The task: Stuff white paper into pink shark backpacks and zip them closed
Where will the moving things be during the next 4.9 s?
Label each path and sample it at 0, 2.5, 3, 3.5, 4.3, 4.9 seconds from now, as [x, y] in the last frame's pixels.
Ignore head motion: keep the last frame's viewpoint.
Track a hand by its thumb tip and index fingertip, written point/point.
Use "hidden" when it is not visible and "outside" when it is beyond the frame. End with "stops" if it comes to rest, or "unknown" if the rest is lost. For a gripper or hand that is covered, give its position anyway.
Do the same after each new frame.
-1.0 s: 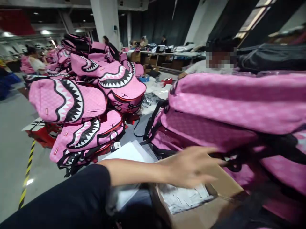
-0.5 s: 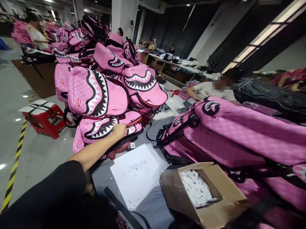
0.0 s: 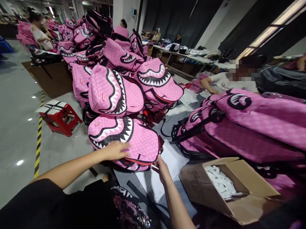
pink shark backpack: [124, 142] hidden [132, 181] [107, 167] [145, 181] [153, 177]

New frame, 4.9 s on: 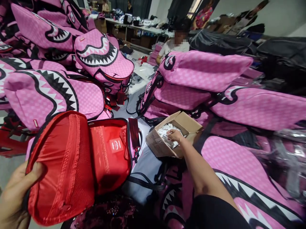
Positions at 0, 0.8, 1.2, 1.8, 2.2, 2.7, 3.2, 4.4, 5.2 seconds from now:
pink shark backpack: [86, 162] [74, 166] [51, 179] [47, 166] [48, 159] [48, 151] [47, 147] [40, 154] outside
white paper sheet: [142, 137] [142, 137] [142, 137] [142, 137] [142, 137] [133, 139] [132, 138] [130, 140] [106, 144]
left hand: [52, 165]/[50, 151] [71, 158]/[80, 152] outside outside outside [9, 151]/[13, 147] [17, 143]/[22, 144] [6, 151]/[13, 149] [0, 161]/[19, 159]
right hand: [166, 136]/[168, 134] [107, 141]/[109, 142] unknown

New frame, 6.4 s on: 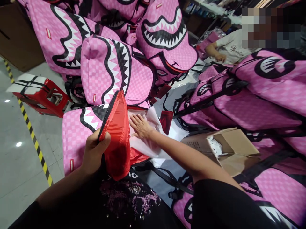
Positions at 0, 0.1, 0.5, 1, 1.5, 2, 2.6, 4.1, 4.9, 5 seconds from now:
pink shark backpack: [108, 139] [108, 137] [109, 135] [107, 133] [108, 136] [105, 138] [132, 157] [125, 150] stops
white paper sheet: [147, 132] [150, 130] [149, 130] [148, 128] [146, 129] [141, 128] [156, 135] [145, 140] [144, 137] [144, 137]
left hand: [112, 133]/[108, 143] [111, 132]/[108, 142] [113, 132]/[108, 141] [113, 133]/[107, 142] [115, 134]/[109, 144] [110, 133]/[109, 142] [133, 174]/[130, 155] [138, 152]/[146, 145] [141, 151]/[146, 144] [145, 147]/[146, 143]
right hand: [130, 135]/[128, 121] [135, 136]/[129, 121] [128, 136]/[124, 125] [131, 134]/[127, 127] [128, 147]/[123, 133] [131, 144]/[127, 131] [169, 139]/[168, 132] [163, 141]/[160, 141] [167, 152]/[163, 149] [158, 154]/[153, 147]

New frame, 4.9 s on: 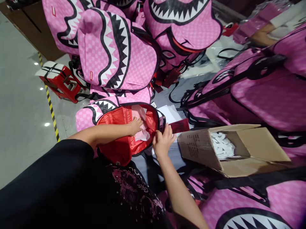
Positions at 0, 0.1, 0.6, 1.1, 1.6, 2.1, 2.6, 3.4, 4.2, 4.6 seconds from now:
pink shark backpack: [117, 130] [118, 130] [116, 128] [116, 127] [118, 128] [123, 129] [118, 129] [118, 126] [116, 126] [62, 117]
left hand: [134, 135]/[142, 130] [138, 132]/[141, 129] [137, 121]/[143, 115] [144, 118]/[145, 111] [144, 121]/[146, 113] [123, 116]/[127, 96] [122, 108]/[119, 96] [121, 107]/[119, 94] [120, 108]/[118, 95] [95, 150]/[76, 100]
right hand: [157, 137]/[154, 134] [148, 137]/[145, 131] [138, 134]/[147, 129] [137, 134]/[144, 127] [134, 130]/[143, 124] [174, 154]/[172, 147] [143, 146]/[144, 146] [149, 141]/[152, 139] [142, 158]/[141, 155] [105, 182]/[90, 169]

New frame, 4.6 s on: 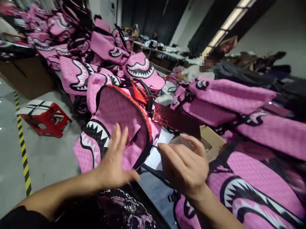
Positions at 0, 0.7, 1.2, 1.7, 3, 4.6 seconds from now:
pink shark backpack: [117, 134] [128, 161] [133, 157] [146, 145] [147, 158] [154, 139]
left hand: [134, 156]/[119, 123] [88, 197]/[114, 177] [131, 125]/[125, 123] [144, 107]/[134, 115] [150, 126]/[134, 133] [167, 107]/[159, 117]
right hand: [163, 153]/[154, 150] [159, 89]/[166, 96] [141, 98]/[146, 106] [167, 100]/[172, 108] unknown

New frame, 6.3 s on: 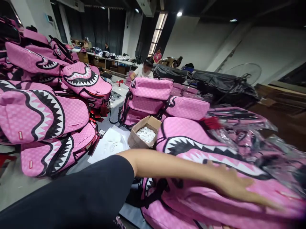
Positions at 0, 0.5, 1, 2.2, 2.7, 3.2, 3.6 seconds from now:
pink shark backpack: [43, 114] [43, 114] [51, 111] [55, 145] [49, 148] [50, 140] [55, 140]

